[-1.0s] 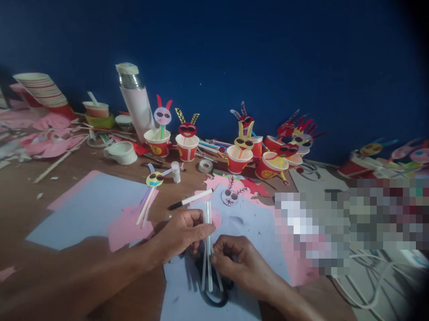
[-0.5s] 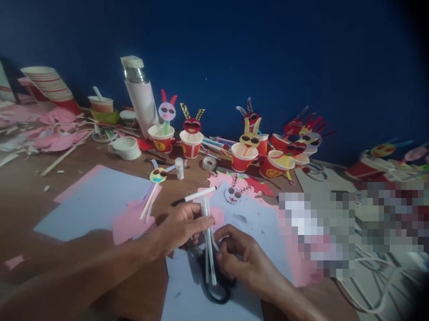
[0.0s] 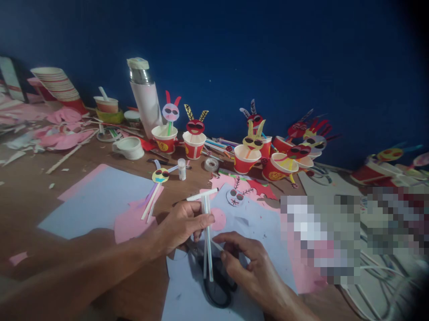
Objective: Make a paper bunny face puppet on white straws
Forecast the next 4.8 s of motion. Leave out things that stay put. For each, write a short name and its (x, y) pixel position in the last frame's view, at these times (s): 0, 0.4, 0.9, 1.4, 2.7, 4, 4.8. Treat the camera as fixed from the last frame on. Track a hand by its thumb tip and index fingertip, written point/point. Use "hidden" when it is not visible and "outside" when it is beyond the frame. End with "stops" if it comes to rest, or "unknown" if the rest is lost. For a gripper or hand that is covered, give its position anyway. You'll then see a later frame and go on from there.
bunch of white straws: (207, 237) (208, 249) (206, 240) (182, 202) (189, 204) stops
left hand: (216, 217)/(210, 224) (221, 230)/(214, 237) (216, 218)/(211, 227) (193, 187)/(192, 192) (218, 257)/(217, 230) (215, 261)/(214, 238) (213, 257)/(217, 236)
right hand: (224, 253)/(213, 244) (224, 253)/(218, 253) (240, 234)/(232, 229) (235, 225)/(233, 232) (238, 220)/(235, 226) (223, 232)/(219, 223) (229, 227)/(224, 225)

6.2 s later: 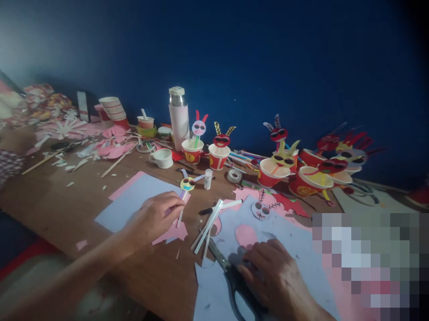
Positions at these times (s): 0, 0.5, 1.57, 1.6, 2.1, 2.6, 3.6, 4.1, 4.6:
bunch of white straws: (208, 227) (212, 222) (221, 195) (221, 195) (217, 196) (204, 199) stops
black-handled scissors: (231, 276) (231, 276) (231, 276) (231, 276) (231, 276) (238, 278) (280, 238) (275, 227) (251, 211)
white glue stick: (208, 180) (208, 180) (208, 180) (208, 180) (208, 180) (208, 180) (207, 182) (224, 222) (245, 299)
left hand: (182, 206)/(185, 210) (217, 224)/(207, 223) (222, 212)/(222, 208) (221, 211)/(222, 208) (215, 206)/(212, 208) (191, 179)/(190, 182) (213, 189)/(211, 184) (226, 233)/(229, 224) (236, 316)/(242, 304)
right hand: (242, 262)/(247, 267) (233, 290)/(239, 275) (238, 287)/(240, 274) (238, 287)/(239, 274) (239, 287)/(238, 273) (246, 293)/(238, 273) (280, 246)/(273, 233) (282, 235)/(276, 224) (258, 240)/(254, 230)

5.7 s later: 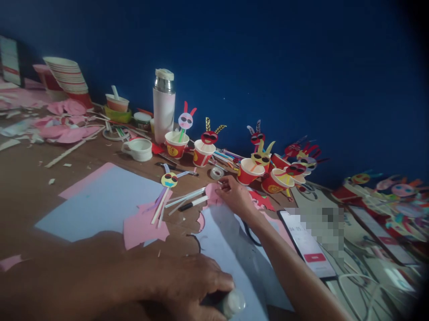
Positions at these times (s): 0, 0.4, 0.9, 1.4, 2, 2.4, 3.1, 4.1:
white glue stick: (234, 303) (220, 252) (206, 210) (198, 195) (200, 198) (203, 201) (207, 203) (216, 212)
pale blue paper sheet with curved cutouts: (228, 250) (228, 250) (223, 261) (258, 233) (237, 276) (227, 286) (225, 275) (225, 277)
left hand: outside/(225, 310) (222, 262)/(221, 258) (215, 213)/(213, 205) (204, 195)/(201, 196) (206, 199)/(204, 198) (209, 203)/(207, 199) (214, 207)/(211, 202) (219, 220)/(220, 214)
right hand: (220, 189)/(220, 182) (238, 230)/(236, 222) (233, 231)/(235, 227) (284, 219)/(289, 205) (262, 262)/(264, 264) (248, 254)/(247, 246) (242, 242)/(240, 226) (229, 260)/(225, 238)

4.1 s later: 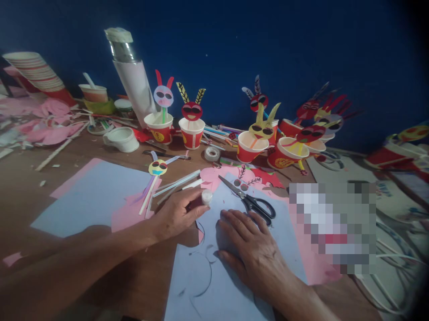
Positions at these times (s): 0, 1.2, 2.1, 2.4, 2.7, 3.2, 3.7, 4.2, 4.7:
white glue stick: (206, 198) (210, 196) (208, 203) (207, 204) (208, 205) (211, 199) (216, 199) hidden hidden
left hand: (208, 206)/(210, 199) (205, 207)/(201, 210) (213, 258)/(206, 244) (212, 255)/(204, 245) (213, 255)/(205, 244) (198, 219)/(208, 197) (205, 212)/(218, 203) (204, 210)/(217, 204) (198, 218)/(215, 203)
right hand: (222, 247)/(219, 225) (205, 201)/(204, 190) (208, 205)/(206, 203) (209, 205)/(206, 204) (207, 207)/(207, 204) (207, 207)/(211, 204) (209, 206)/(213, 206) (256, 187)/(251, 183) (233, 179)/(230, 182)

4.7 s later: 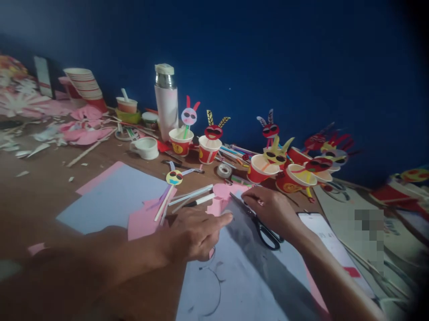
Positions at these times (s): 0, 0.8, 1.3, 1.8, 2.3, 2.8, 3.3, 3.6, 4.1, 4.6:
clear pen with black grip: (192, 170) (192, 170) (192, 170) (200, 175) (242, 221) (244, 234) (218, 249) (212, 248) (216, 249) (219, 249)
left hand: (216, 231)/(234, 219) (213, 229)/(232, 217) (214, 233)/(230, 219) (215, 230)/(231, 219) (230, 251)/(231, 221) (226, 238)/(231, 218) (219, 233)/(231, 216) (223, 231)/(231, 215) (224, 236)/(233, 217) (222, 243)/(236, 219)
right hand: (248, 198)/(243, 201) (235, 192)/(234, 195) (199, 174)/(196, 171) (211, 175)/(210, 174) (281, 233)/(273, 227) (266, 241)/(259, 238) (219, 257)/(213, 258) (211, 250)/(204, 260) (215, 255)/(208, 256) (220, 256)/(212, 255)

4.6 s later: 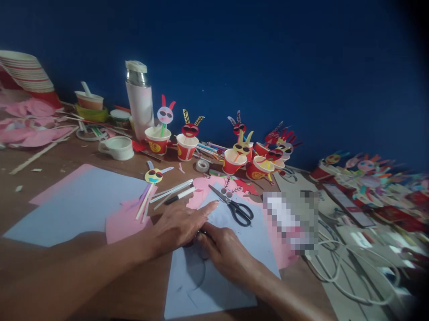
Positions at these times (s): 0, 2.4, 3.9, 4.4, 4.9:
clear pen with black grip: (201, 233) hidden (246, 182) (240, 207) (236, 227)
left hand: (203, 225)/(214, 203) (206, 226)/(213, 204) (210, 215)/(209, 213) (200, 229)/(210, 220) (197, 217)/(205, 202)

